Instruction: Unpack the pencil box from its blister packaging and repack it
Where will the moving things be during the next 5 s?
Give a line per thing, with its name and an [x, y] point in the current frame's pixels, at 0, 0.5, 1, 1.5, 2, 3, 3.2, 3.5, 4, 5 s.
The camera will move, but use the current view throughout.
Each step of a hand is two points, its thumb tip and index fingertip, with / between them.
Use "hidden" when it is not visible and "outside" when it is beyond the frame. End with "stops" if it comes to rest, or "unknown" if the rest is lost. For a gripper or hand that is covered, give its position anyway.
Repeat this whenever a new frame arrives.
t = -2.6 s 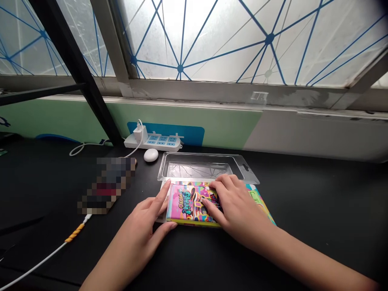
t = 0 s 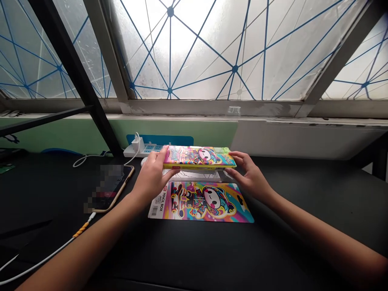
colorful cartoon pencil box: [199, 158] [194, 168] [196, 169] [194, 167] [194, 167] [191, 180] [191, 180] [189, 189] stops
printed cardboard backing card: [201, 202] [201, 202] [201, 202] [203, 205] [209, 216] [249, 196] [248, 198] [257, 199] [261, 200] [266, 196]
clear plastic blister shell: [195, 175] [195, 175] [195, 175] [195, 175] [195, 175] [191, 183] [191, 183] [189, 192] stops
left hand: [176, 168]/[168, 147] [175, 172]/[173, 160] [186, 180]/[183, 163] [190, 176]/[193, 166] [190, 176]/[187, 163] [193, 187]/[191, 172] [193, 192]/[197, 173] [192, 190]/[195, 185] [192, 193]/[197, 182] [192, 195]/[197, 182]
right hand: [226, 170]/[228, 157] [220, 173]/[219, 164] [215, 188]/[211, 179] [202, 230]/[194, 194] [205, 200]/[208, 192] [233, 174]/[237, 180] [229, 177]/[235, 184] [235, 180]/[249, 186] [225, 179]/[229, 185] [229, 176]/[236, 181]

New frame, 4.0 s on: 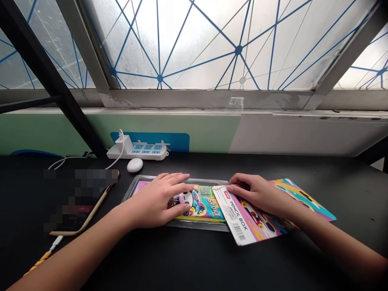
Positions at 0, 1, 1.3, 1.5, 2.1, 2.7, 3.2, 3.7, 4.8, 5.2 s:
colorful cartoon pencil box: [185, 201] [183, 201] [186, 203] [187, 202] [203, 192] [189, 194] [169, 191] [168, 190] hidden hidden
printed cardboard backing card: [272, 210] [277, 205] [273, 210] [272, 208] [279, 202] [264, 202] [244, 197] [242, 199] [227, 210] [220, 202]
clear plastic blister shell: [185, 204] [185, 204] [186, 205] [185, 205] [204, 196] [188, 198] [166, 197] [165, 195] hidden hidden
left hand: [188, 206]/[194, 190] [188, 208]/[194, 189] [195, 211]/[197, 191] [197, 209]/[197, 189] [167, 163]/[178, 163] [165, 165]/[181, 165] [161, 161]/[177, 164] [161, 161]/[175, 158] [166, 172]/[162, 162] [163, 166]/[156, 158]
right hand: [228, 186]/[232, 191] [233, 181]/[241, 186] [224, 180]/[232, 189] [222, 179]/[230, 188] [242, 176]/[247, 177] [215, 175]/[219, 175] [195, 168]/[201, 158] unknown

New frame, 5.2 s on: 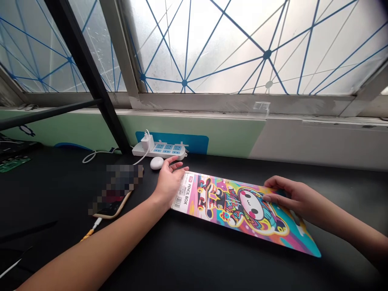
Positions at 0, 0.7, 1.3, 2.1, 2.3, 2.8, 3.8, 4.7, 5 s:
colorful cartoon pencil box: hidden [224, 189] [223, 192] [230, 185] [231, 185] hidden hidden hidden hidden
printed cardboard backing card: [242, 207] [228, 208] [229, 210] [241, 178] [241, 179] [237, 191] [259, 199] [255, 196] [256, 195]
clear plastic blister shell: hidden [227, 193] [228, 195] [237, 187] [238, 187] hidden hidden hidden hidden
left hand: [187, 167]/[180, 158] [199, 174]/[199, 170] [200, 203]/[209, 179] [206, 184]/[208, 157] [203, 185]/[202, 170] [206, 198]/[207, 190] [204, 179]/[201, 172] [196, 175]/[198, 169] [196, 175]/[197, 170]
right hand: [264, 195]/[267, 194] [268, 213]/[265, 191] [259, 207]/[252, 184] [267, 198]/[272, 187] [266, 198]/[271, 189] [274, 212]/[257, 187] [236, 221]/[225, 197] [205, 204]/[195, 183] [206, 211]/[195, 185]

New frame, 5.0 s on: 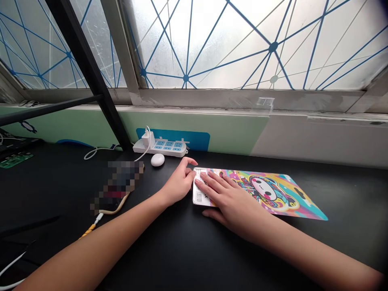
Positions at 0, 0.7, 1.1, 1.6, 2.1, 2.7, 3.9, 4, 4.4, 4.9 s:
colorful cartoon pencil box: hidden [213, 185] [205, 180] [207, 181] [208, 179] [211, 178] [223, 179] [223, 179] [223, 179] [218, 178]
printed cardboard backing card: [256, 192] [296, 199] [285, 197] [284, 198] [303, 198] [292, 246] [231, 215] stops
clear plastic blister shell: hidden [210, 187] [205, 182] [205, 181] [210, 180] [218, 180] [235, 183] stops
left hand: [196, 172]/[197, 167] [190, 170]/[190, 170] [173, 166]/[178, 166] [228, 202]/[221, 177] [201, 189]/[209, 172] [201, 164]/[207, 164] [206, 181]/[202, 165] [205, 181]/[203, 165] [203, 179]/[205, 170] [203, 179]/[205, 170]
right hand: [205, 208]/[195, 182] [246, 204]/[230, 184] [243, 199]/[228, 180] [236, 202]/[222, 182] [257, 199]/[240, 182] [256, 248]/[220, 225] [184, 251]/[175, 211] [184, 250]/[174, 211] [185, 254]/[180, 219] [224, 171]/[225, 175]

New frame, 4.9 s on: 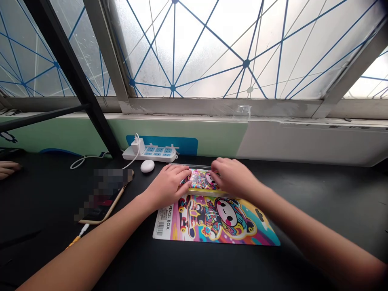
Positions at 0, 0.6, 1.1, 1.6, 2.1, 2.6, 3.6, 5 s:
colorful cartoon pencil box: [205, 180] [209, 180] [203, 176] [211, 230] [216, 222] [221, 228] [220, 223] [218, 223]
left hand: [190, 182]/[193, 173] [191, 183]/[192, 167] [184, 182]/[188, 169] [166, 240]/[188, 233] [169, 240]/[173, 197] [172, 244]/[170, 189] [179, 223]/[180, 217] [176, 245]/[172, 187]
right hand: [209, 174]/[211, 177] [219, 188]/[222, 175] [227, 181]/[227, 180] [259, 254]/[245, 239] [254, 237]/[246, 211] [262, 204]/[259, 216] [255, 219]/[251, 202] [221, 210]/[217, 206]

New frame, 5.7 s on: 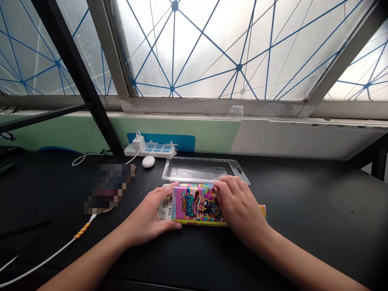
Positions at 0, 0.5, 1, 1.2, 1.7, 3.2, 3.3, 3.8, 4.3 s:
colorful cartoon pencil box: [215, 205] [216, 216] [219, 212] [220, 209] [216, 176] [206, 170] stops
printed cardboard backing card: [166, 206] [166, 206] [166, 206] [166, 206] [166, 206] [166, 206] [211, 202] [217, 207] [222, 223]
left hand: [179, 222]/[180, 185] [176, 223]/[177, 188] [162, 202]/[175, 186] [173, 221]/[175, 184] [188, 188]/[176, 153] [193, 184]/[192, 164] [191, 182]/[194, 166] [180, 174]/[186, 164] [178, 174]/[187, 165]
right hand: [219, 189]/[213, 192] outside/[243, 227] [263, 234]/[255, 195] [257, 227]/[254, 193] [246, 194]/[248, 165] [218, 224]/[204, 207] [214, 239]/[198, 207] [212, 223]/[204, 198] [214, 201]/[220, 199]

